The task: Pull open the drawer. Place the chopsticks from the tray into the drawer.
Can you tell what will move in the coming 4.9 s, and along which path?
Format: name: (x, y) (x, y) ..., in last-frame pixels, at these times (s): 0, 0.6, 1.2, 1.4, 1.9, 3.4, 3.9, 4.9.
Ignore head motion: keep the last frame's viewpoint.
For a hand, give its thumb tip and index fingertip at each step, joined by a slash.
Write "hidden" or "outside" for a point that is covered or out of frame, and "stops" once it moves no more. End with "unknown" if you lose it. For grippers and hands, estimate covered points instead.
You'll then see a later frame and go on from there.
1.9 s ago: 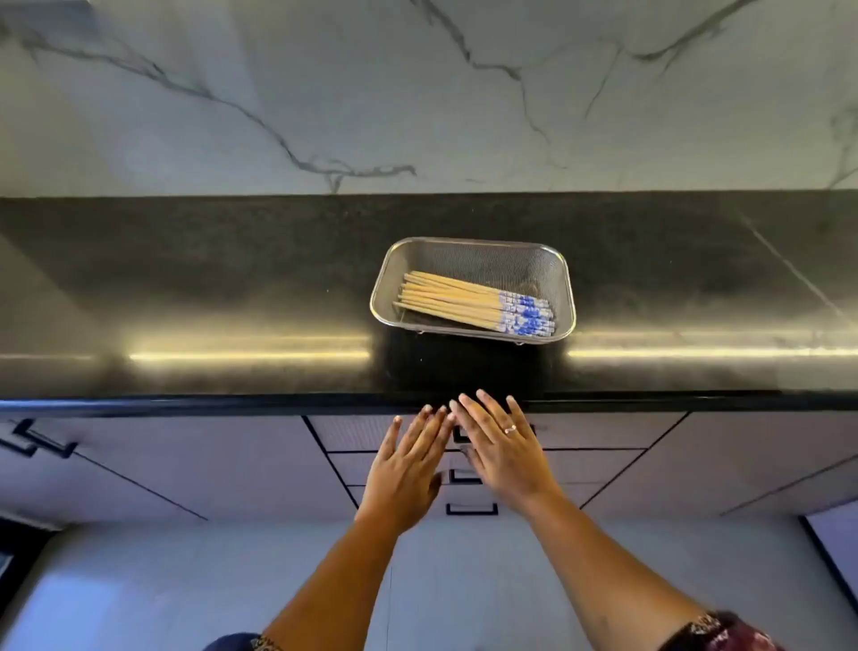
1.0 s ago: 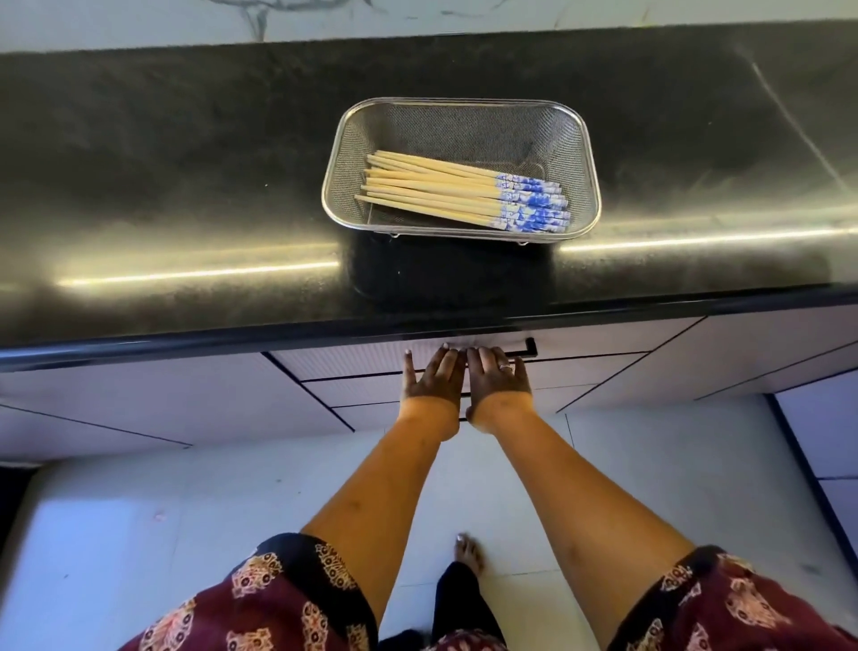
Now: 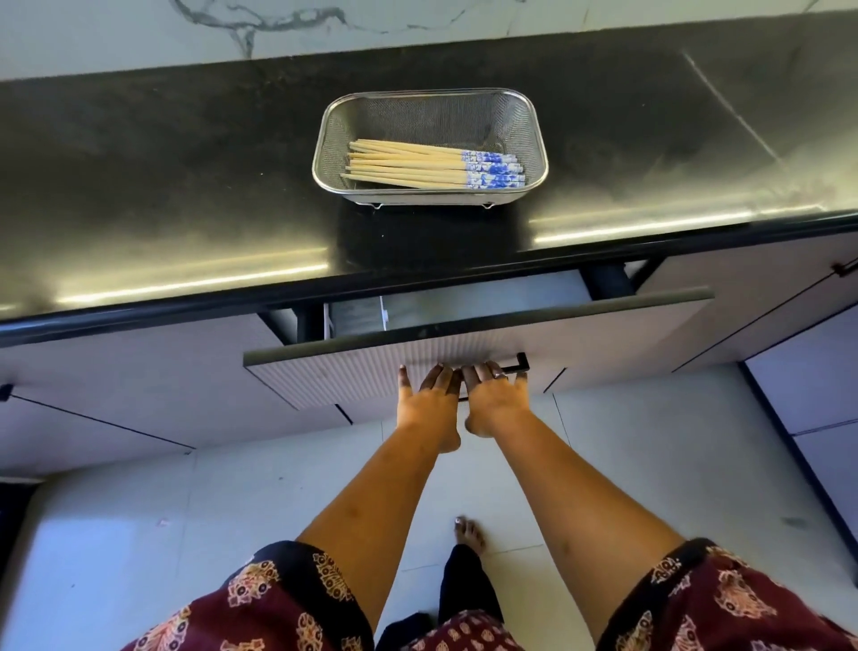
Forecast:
kitchen drawer with ribbed front and black handle: (476, 342) (483, 369) (492, 405) (499, 429) (495, 449) stops
left hand: (454, 430)/(457, 368) (450, 456)/(435, 381) (463, 549)/(446, 457) (472, 596)/(454, 498) outside/(470, 590) (141, 436)/(116, 369) (200, 251)/(197, 197) (368, 160)/(385, 159)
right hand: (470, 417)/(465, 358) (481, 447)/(480, 373) (505, 536)/(497, 449) (526, 585)/(507, 491) outside/(529, 582) (220, 450)/(198, 363) (237, 254)/(258, 183) (406, 180)/(404, 172)

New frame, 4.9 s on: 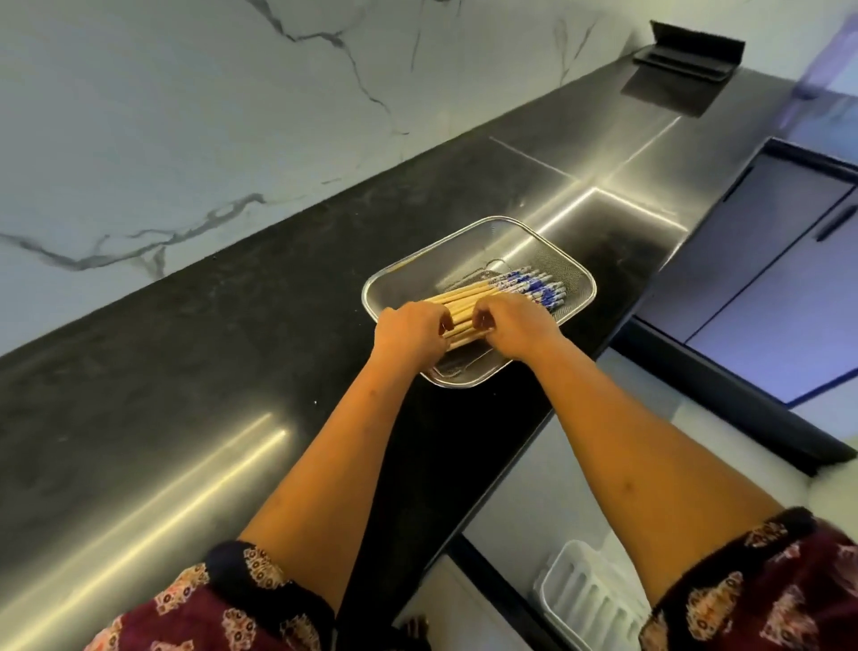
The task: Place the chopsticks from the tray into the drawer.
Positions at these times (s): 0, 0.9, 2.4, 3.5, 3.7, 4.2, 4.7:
bunch of wooden chopsticks with blue-patterned ends: hidden (471, 307) (498, 243) (590, 285) (634, 326) (682, 400) (726, 512)
left hand: (444, 333)/(450, 323) (449, 348)/(445, 326) (498, 262)/(517, 279) (622, 326)/(634, 320) (668, 378)/(689, 377) (735, 466)/(746, 447) (749, 560)/(773, 568)
right hand: (487, 333)/(476, 326) (483, 330)/(474, 326) (492, 197)/(488, 192) (686, 383)/(633, 354) (731, 425)/(679, 391) (777, 488)/(719, 460) (714, 467)/(690, 461)

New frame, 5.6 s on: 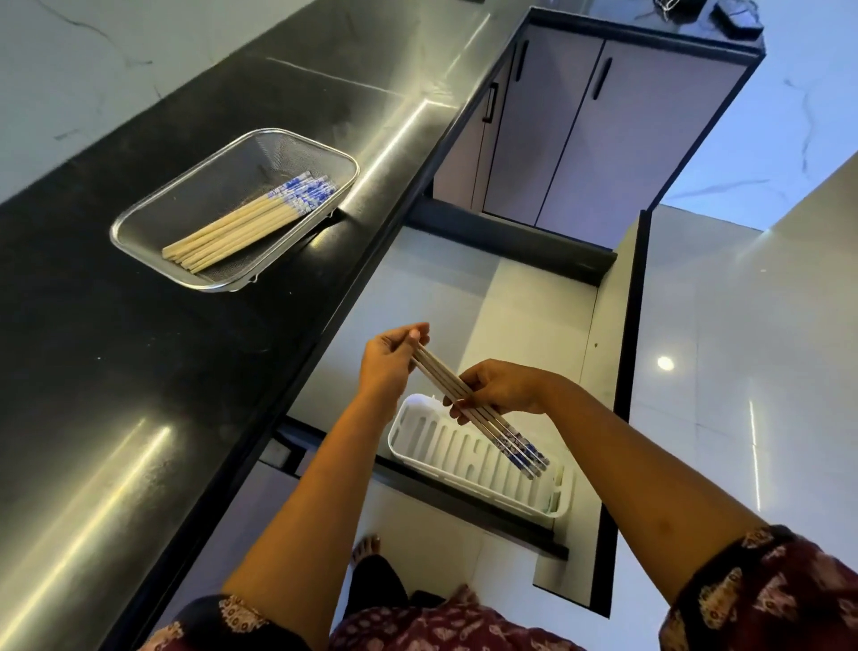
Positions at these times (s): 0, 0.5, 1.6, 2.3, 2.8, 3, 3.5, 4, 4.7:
bunch of wooden chopsticks with blue-patterned ends: (472, 407) (488, 451) (471, 480) stops
left hand: (415, 334)/(428, 327) (425, 405)/(437, 393) (441, 457)/(437, 459) (435, 454)/(440, 449) (436, 453)/(442, 452) (436, 451)/(442, 450) (444, 445)/(451, 445) (416, 337)/(431, 331) (211, 234)/(224, 220)
right hand: (457, 403)/(444, 402) (473, 450)/(465, 450) (463, 476)/(457, 463) (474, 478)/(471, 471) (477, 475)/(472, 469) (474, 468)/(479, 464) (483, 459)/(481, 467) (433, 343)/(425, 346) (258, 212)/(240, 209)

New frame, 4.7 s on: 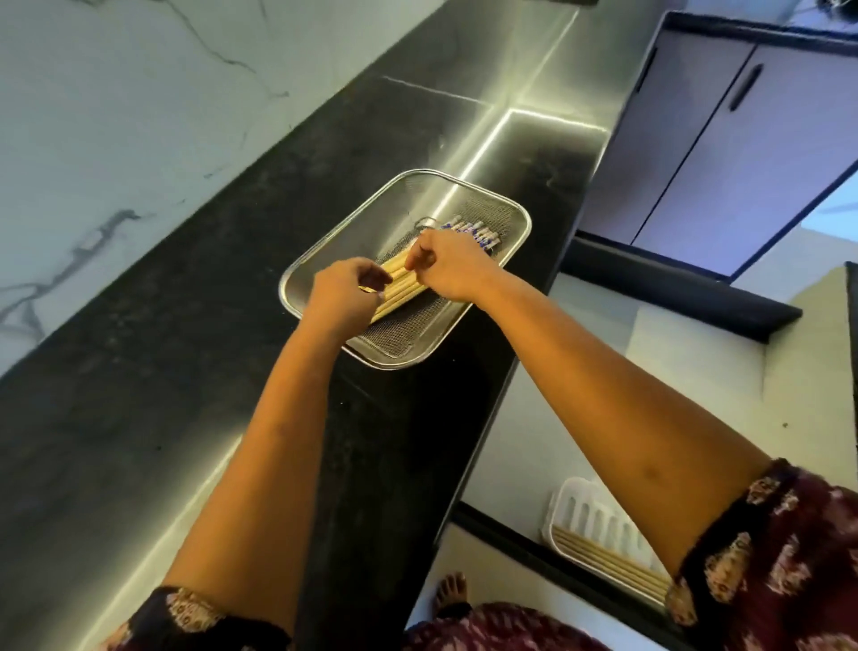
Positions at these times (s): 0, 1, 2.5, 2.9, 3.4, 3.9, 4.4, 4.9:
bunch of wooden chopsticks with blue-patterned ends: hidden (409, 258) (354, 247) (359, 221) (472, 247) (567, 287) (625, 379) (642, 488)
left hand: (379, 296)/(390, 280) (381, 241)/(389, 259) (318, 235)/(331, 229) (332, 199)/(337, 189) (446, 220)/(445, 211) (563, 265)/(547, 242) (608, 350)/(605, 337) (565, 411)/(567, 397)
right hand: (429, 273)/(408, 269) (403, 258)/(406, 273) (368, 234)/(362, 229) (366, 209)/(359, 213) (596, 250)/(548, 256) (664, 313)/(608, 316) (618, 384)/(612, 396) (644, 514)/(637, 515)

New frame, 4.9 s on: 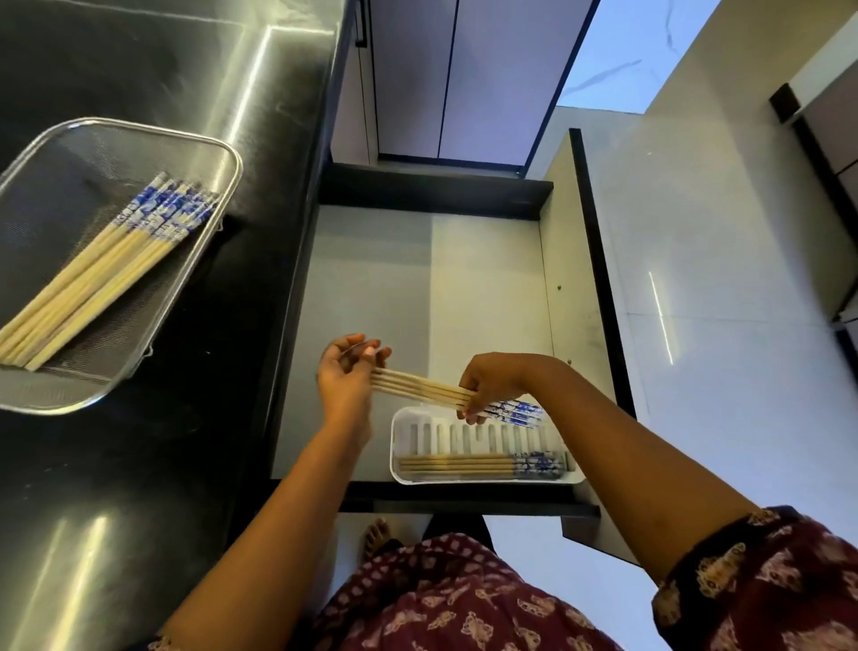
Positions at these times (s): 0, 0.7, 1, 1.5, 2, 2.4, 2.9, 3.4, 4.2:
bunch of wooden chopsticks with blue-patterned ends: (450, 396) (475, 446) (473, 442) (475, 442) (472, 447) (471, 439) stops
left hand: (369, 352)/(363, 338) (418, 447)/(434, 441) (420, 449)/(438, 438) (429, 444)/(446, 423) (438, 447)/(451, 429) (444, 427)/(459, 412) (311, 334)/(312, 308) (18, 342)/(26, 310) (57, 322)/(63, 306)
right hand: (463, 415)/(461, 417) (506, 452)/(505, 441) (502, 449)/(495, 443) (502, 440)/(488, 426) (495, 441)/(478, 427) (475, 417)/(464, 413) (341, 322)/(334, 312) (98, 291)/(87, 273) (126, 274)/(115, 273)

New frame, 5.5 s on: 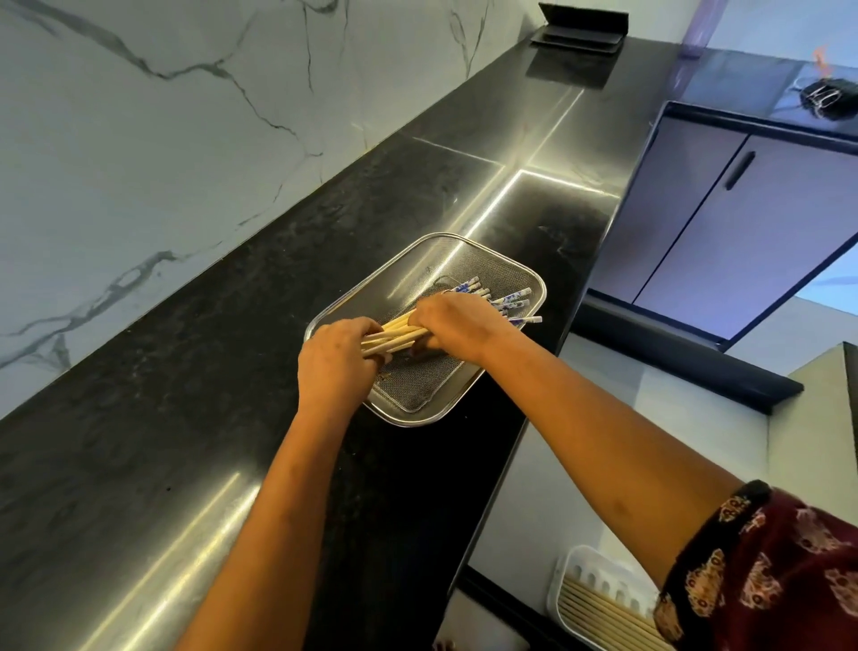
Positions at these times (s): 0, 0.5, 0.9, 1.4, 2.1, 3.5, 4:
bunch of wooden chopsticks with blue-patterned ends: (432, 328) (435, 326) (507, 327) (554, 351) (605, 403) (652, 546) (658, 602)
left hand: (385, 352)/(381, 325) (400, 354)/(387, 323) (482, 289)/(503, 289) (535, 303)/(538, 295) (609, 373)/(611, 364) (617, 485)/(625, 484) (622, 576)/(645, 573)
right hand: (416, 339)/(424, 334) (425, 323)/(425, 322) (471, 316)/(477, 341) (648, 397)/(584, 413) (672, 455)/(644, 458) (660, 579)/(648, 578) (721, 649)/(703, 628)

